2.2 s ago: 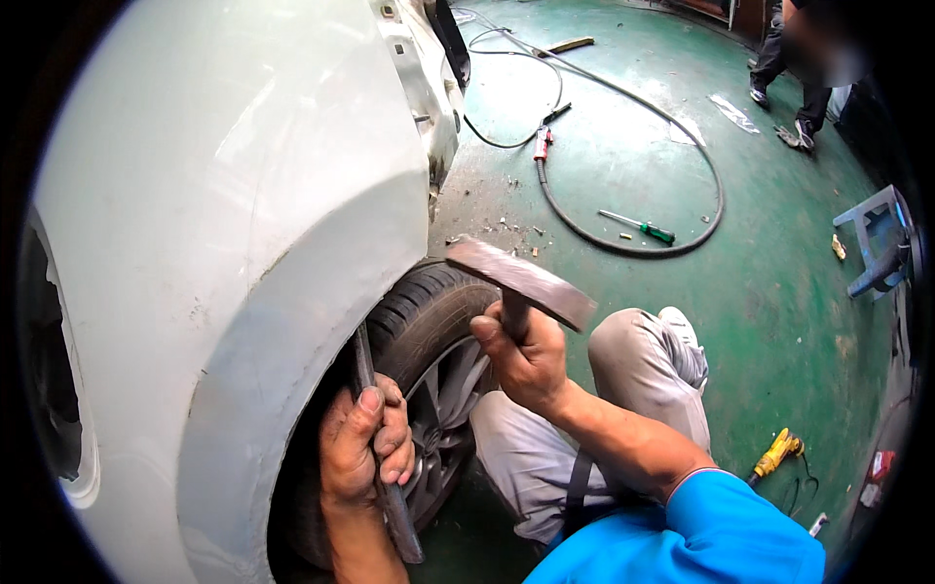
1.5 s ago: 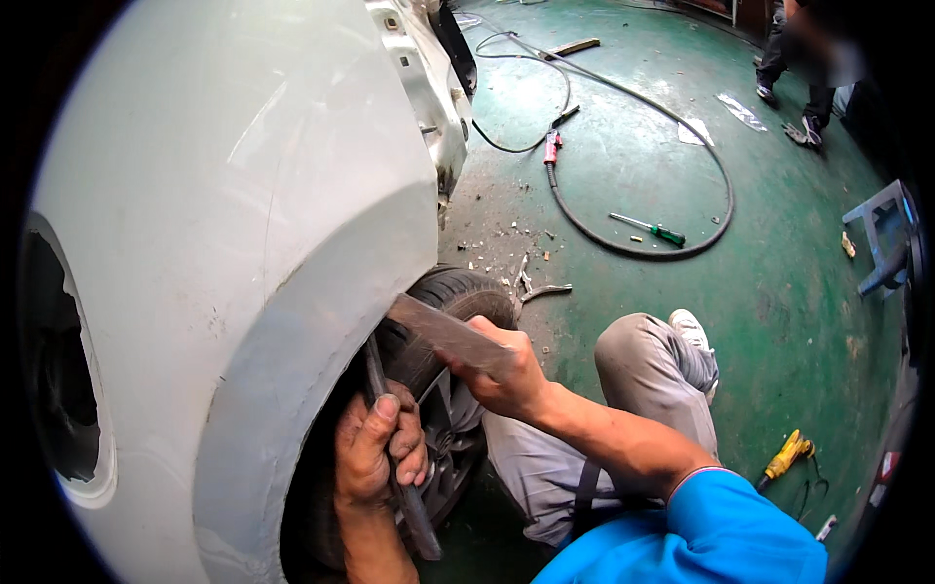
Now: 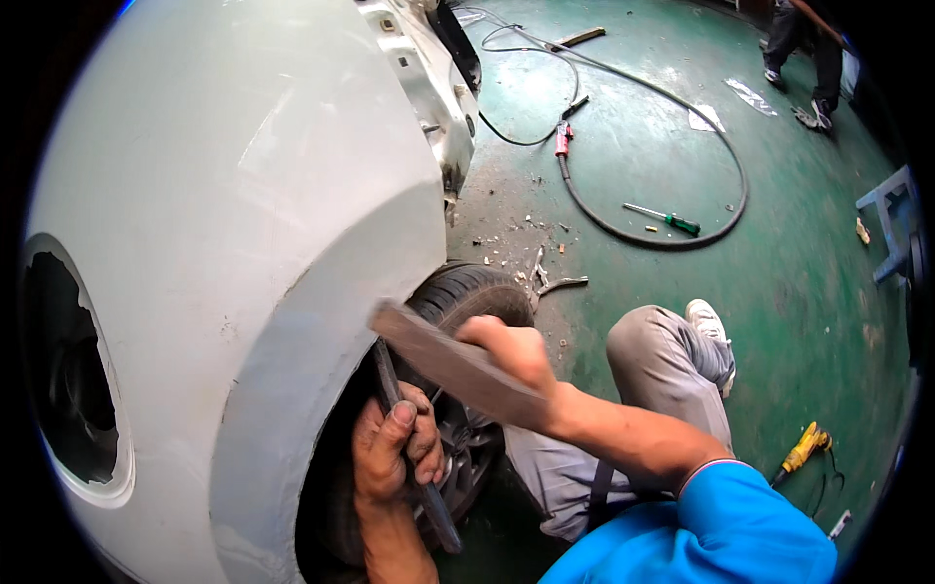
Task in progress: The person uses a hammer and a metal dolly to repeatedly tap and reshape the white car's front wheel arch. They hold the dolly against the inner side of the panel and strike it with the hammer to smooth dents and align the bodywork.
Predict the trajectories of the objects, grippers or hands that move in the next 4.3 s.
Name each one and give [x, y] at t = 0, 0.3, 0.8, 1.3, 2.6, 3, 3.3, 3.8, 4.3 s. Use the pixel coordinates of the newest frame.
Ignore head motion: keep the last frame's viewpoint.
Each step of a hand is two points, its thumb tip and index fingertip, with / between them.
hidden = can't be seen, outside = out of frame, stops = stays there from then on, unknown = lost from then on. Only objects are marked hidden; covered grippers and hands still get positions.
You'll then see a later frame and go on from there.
large body hammer with wide flat head: [465, 368] [515, 305] [500, 322] [490, 318] [514, 312] [504, 310] [505, 302] [524, 342] [465, 393]
left hand: [399, 406]/[423, 405] [392, 395]/[421, 396] [391, 401]/[419, 402] [391, 403]/[416, 400] [416, 405]/[424, 407] [424, 400]/[430, 398] [402, 392]/[416, 392] [398, 400]/[414, 394] [398, 407]/[410, 409]
right hand: [461, 365]/[466, 344] [466, 331]/[481, 315] [466, 340]/[480, 320] [465, 340]/[482, 318] [479, 338]/[479, 326] [479, 338]/[481, 324] [477, 332]/[478, 306] [471, 368]/[476, 340] [455, 392]/[469, 363]

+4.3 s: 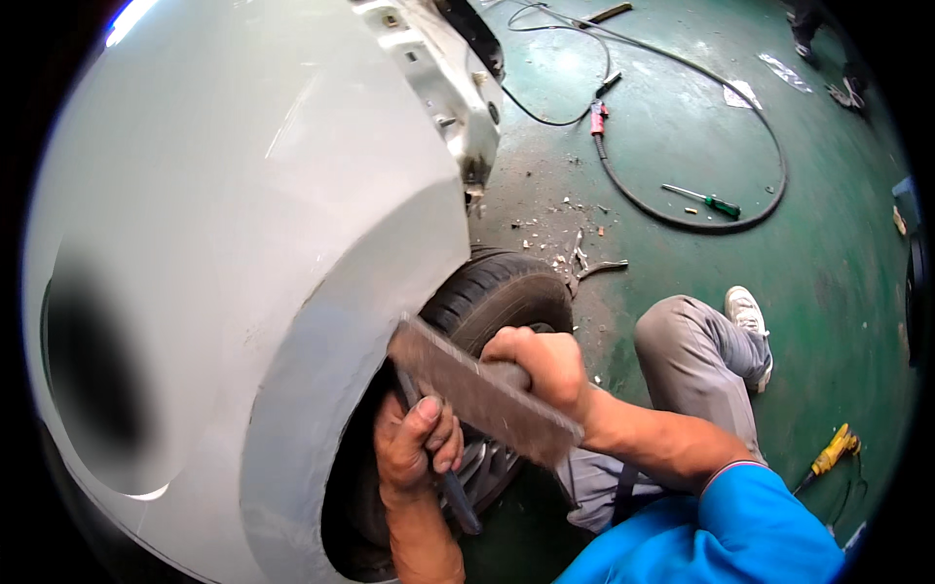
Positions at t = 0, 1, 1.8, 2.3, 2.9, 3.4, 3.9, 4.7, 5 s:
large body hammer with wide flat head: [489, 388] [577, 259] [591, 276] [601, 280] [624, 277] [634, 275] [643, 276] [617, 278] [609, 258]
small dark metal hammer (dolly): [425, 438] [437, 418] [414, 447] [408, 450] [399, 453] [394, 452] [390, 445] [426, 421] [418, 436]
left hand: [424, 400]/[437, 401] [447, 359]/[466, 363] [405, 368]/[429, 370] [395, 365]/[415, 367] [379, 370]/[396, 375] [373, 364]/[392, 367] [355, 362]/[367, 364] [445, 378]/[442, 392] [428, 372]/[438, 391]
right hand: [480, 386]/[493, 359] [548, 294]/[560, 299] [565, 308]/[577, 316] [570, 316]/[582, 322] [586, 313]/[595, 320] [592, 315]/[598, 321] [598, 320]/[605, 322] [577, 324]/[582, 329] [571, 299]/[573, 294]

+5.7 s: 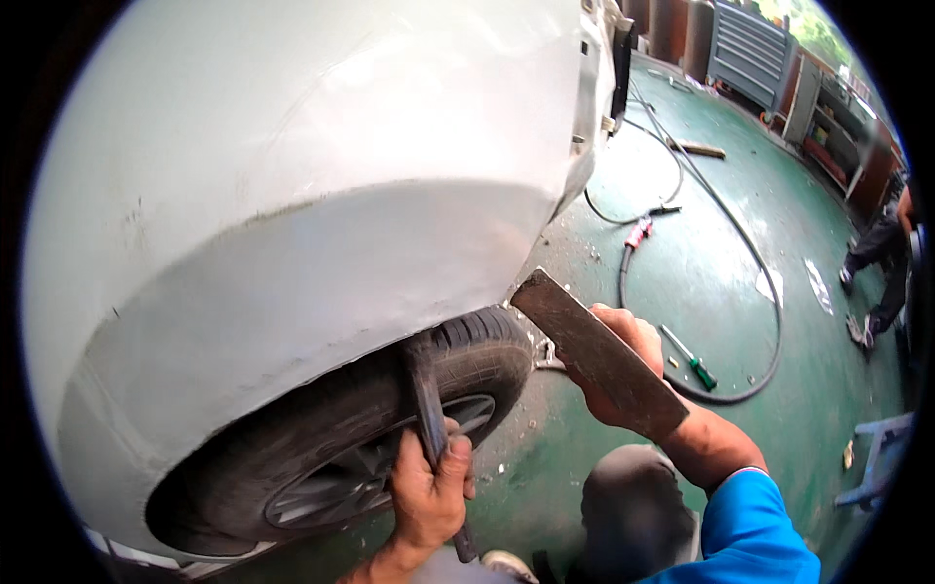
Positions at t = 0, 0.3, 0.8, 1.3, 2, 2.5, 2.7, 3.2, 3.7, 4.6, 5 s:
large body hammer with wide flat head: [602, 358] [574, 320] [607, 311] [585, 323] [566, 382] [574, 379] [557, 397] [546, 423] [547, 420] [556, 378] [546, 355]
small dark metal hammer (dolly): [432, 423] [454, 420] [529, 483] [537, 482] stops
left hand: [462, 442]/[457, 432] [486, 456]/[458, 444] [529, 503]/[519, 504] [538, 504]/[529, 496] [363, 321]/[346, 264] [475, 311]/[453, 287] [420, 318]/[431, 294] [417, 311]/[416, 282] [446, 306]/[439, 297] [397, 273]/[323, 232] [451, 267]/[387, 225]
right hand: [557, 362]/[576, 323] [545, 329]/[561, 297] [558, 332]/[569, 311] [553, 327]/[564, 303] [559, 395]/[563, 377] [571, 390]/[578, 380] [568, 410]/[568, 393] [558, 434]/[564, 422] [558, 435]/[562, 424] [571, 403]/[569, 379] [555, 378]/[555, 340]

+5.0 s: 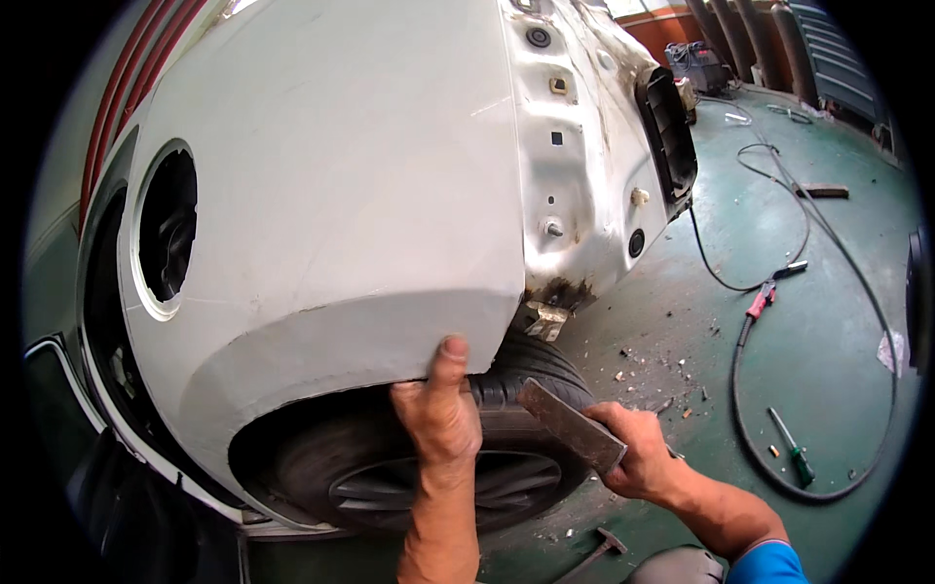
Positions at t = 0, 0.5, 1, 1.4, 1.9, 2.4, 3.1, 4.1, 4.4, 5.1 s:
large body hammer with wide flat head: [576, 426] [575, 408] [574, 416] [540, 398] [488, 388] [519, 430] [500, 392] [428, 383] [410, 396] [385, 380]
left hand: [449, 342]/[423, 308] [407, 359]/[410, 320] [405, 351]/[427, 340] [327, 362]/[354, 349] [335, 366]/[343, 342] [337, 367]/[349, 351] [325, 368]/[342, 350] [290, 376]/[311, 365] [253, 390]/[271, 363] [260, 388]/[282, 374]
right hand: [583, 450]/[585, 414] [581, 435]/[584, 403] [560, 419]/[564, 392] [546, 417]/[548, 390] [509, 412]/[502, 385] [499, 426]/[492, 404] [495, 417]/[489, 400] [450, 411]/[433, 389] [419, 442]/[407, 402] [410, 433]/[384, 398]

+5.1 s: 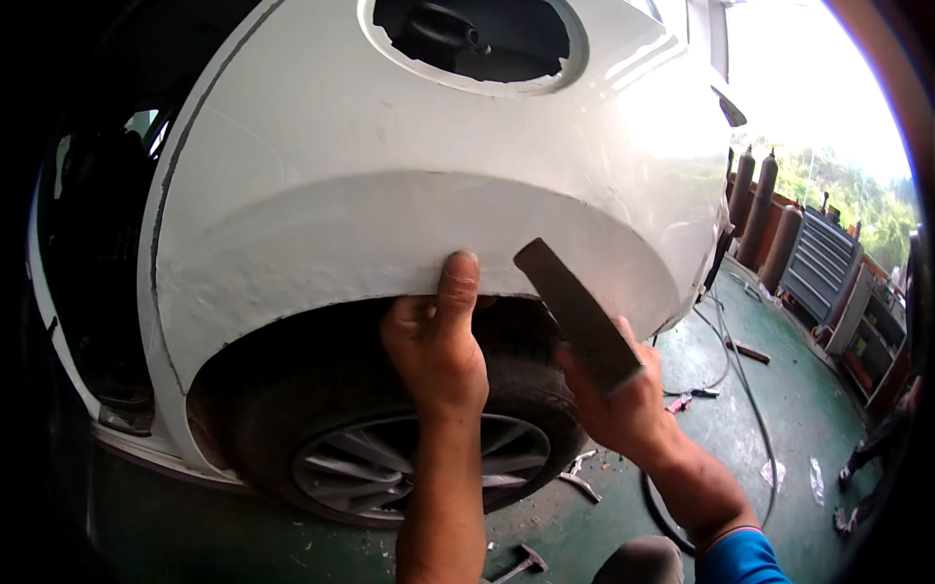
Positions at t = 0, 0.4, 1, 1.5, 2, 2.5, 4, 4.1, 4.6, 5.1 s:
large body hammer with wide flat head: [581, 320] [606, 390] [671, 377] [627, 283] [600, 269] [585, 272] [640, 314] [614, 309] [555, 346] [585, 429]
left hand: [461, 258]/[471, 260] [460, 285]/[453, 308] [599, 305]/[552, 202] [540, 337]/[502, 262] [535, 335]/[507, 272] [534, 336]/[507, 272] [480, 320]/[431, 235] [476, 330]/[427, 249] [355, 334]/[281, 266] [601, 340]/[585, 256]
right hand: [565, 377]/[581, 334] [583, 414]/[594, 383] [631, 403]/[625, 385] [602, 343]/[609, 300] [592, 334]/[610, 298] [576, 334]/[597, 301] [607, 360]/[609, 331] [591, 351]/[597, 319] [543, 388]/[553, 349] [589, 447]/[595, 420]

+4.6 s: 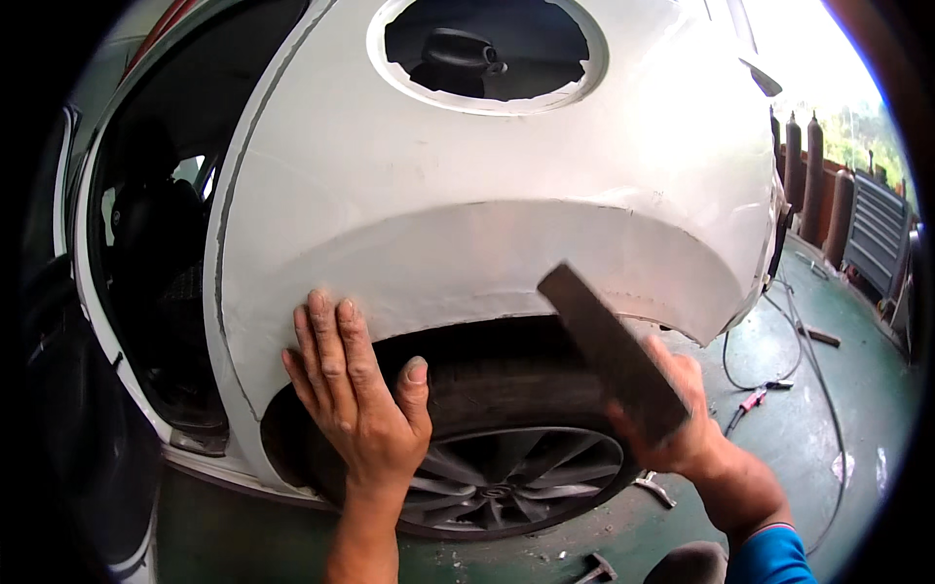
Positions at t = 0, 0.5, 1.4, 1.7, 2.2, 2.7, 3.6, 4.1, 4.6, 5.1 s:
large body hammer with wide flat head: [617, 358] [655, 436] [662, 404] [590, 444] [434, 389] [412, 389] [503, 468] [512, 432] [561, 428] [565, 392]
left hand: [419, 360]/[342, 302] [665, 346]/[642, 261] [559, 328]/[461, 292] [447, 359]/[366, 328] [430, 362]/[344, 333] [429, 362]/[349, 336] [408, 374]/[344, 327] [423, 365]/[337, 338] [428, 363]/[334, 338] [417, 363]/[336, 337]
right hand: [606, 401]/[615, 361] [658, 455]/[665, 427] [695, 437]/[663, 415] [637, 473]/[623, 433] [509, 431]/[536, 399] [488, 427]/[515, 400] [581, 478]/[591, 426] [592, 449]/[592, 411] [615, 427]/[617, 401] [625, 416]/[630, 394]

